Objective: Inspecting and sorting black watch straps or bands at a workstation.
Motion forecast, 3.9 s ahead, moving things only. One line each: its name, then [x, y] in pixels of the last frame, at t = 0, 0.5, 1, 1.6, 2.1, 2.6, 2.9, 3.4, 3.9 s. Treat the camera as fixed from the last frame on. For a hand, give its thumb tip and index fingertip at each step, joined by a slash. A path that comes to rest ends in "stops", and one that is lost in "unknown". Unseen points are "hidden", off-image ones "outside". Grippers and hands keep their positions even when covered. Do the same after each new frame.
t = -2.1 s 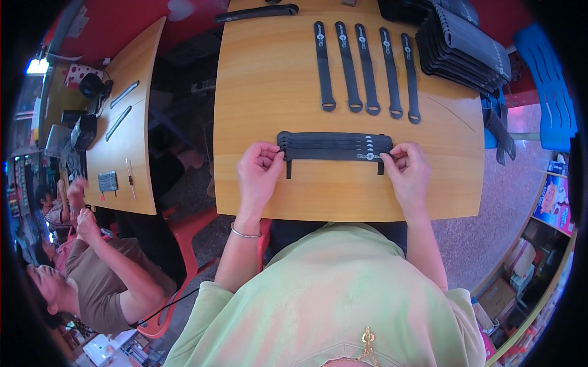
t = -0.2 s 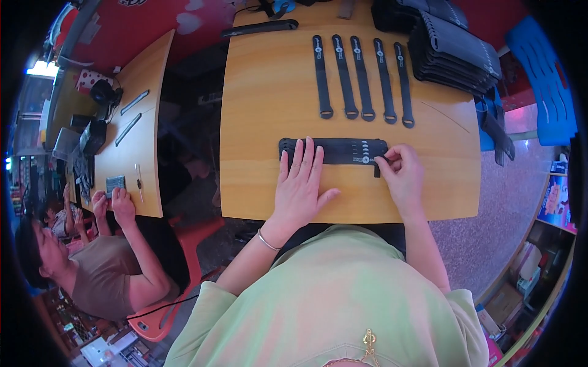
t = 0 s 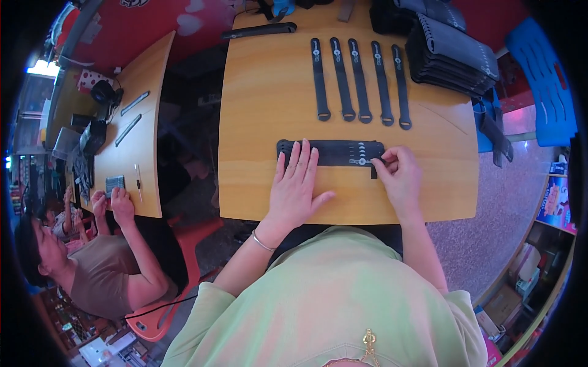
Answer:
right hand: [378, 159]/[389, 156] [381, 156]/[388, 155] [382, 155]/[388, 154] [384, 151]/[391, 148] [384, 151]/[391, 142] [382, 153]/[388, 147] [382, 156]/[387, 151] stops

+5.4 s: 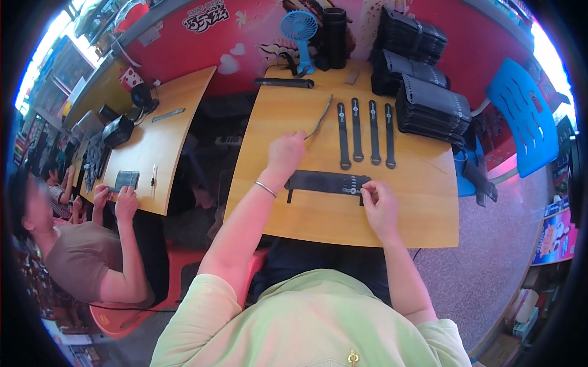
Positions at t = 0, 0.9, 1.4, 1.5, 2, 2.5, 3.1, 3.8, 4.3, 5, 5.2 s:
black strap with white logo: [320, 121] [354, 210] [341, 204] [340, 204] [332, 198] [324, 194] [325, 190] stops
left hand: [301, 140]/[303, 138] [310, 208]/[316, 205] [302, 205]/[303, 191] [301, 204]/[301, 187] [290, 198]/[291, 184] [284, 190]/[285, 190] [285, 191]/[285, 189] [286, 189]/[284, 184] stops
right hand: [365, 190]/[369, 188] [403, 189]/[382, 172] [366, 198]/[367, 192] [365, 200]/[366, 193] [363, 203]/[365, 195] [364, 200]/[365, 196] [367, 194]/[368, 190] stops

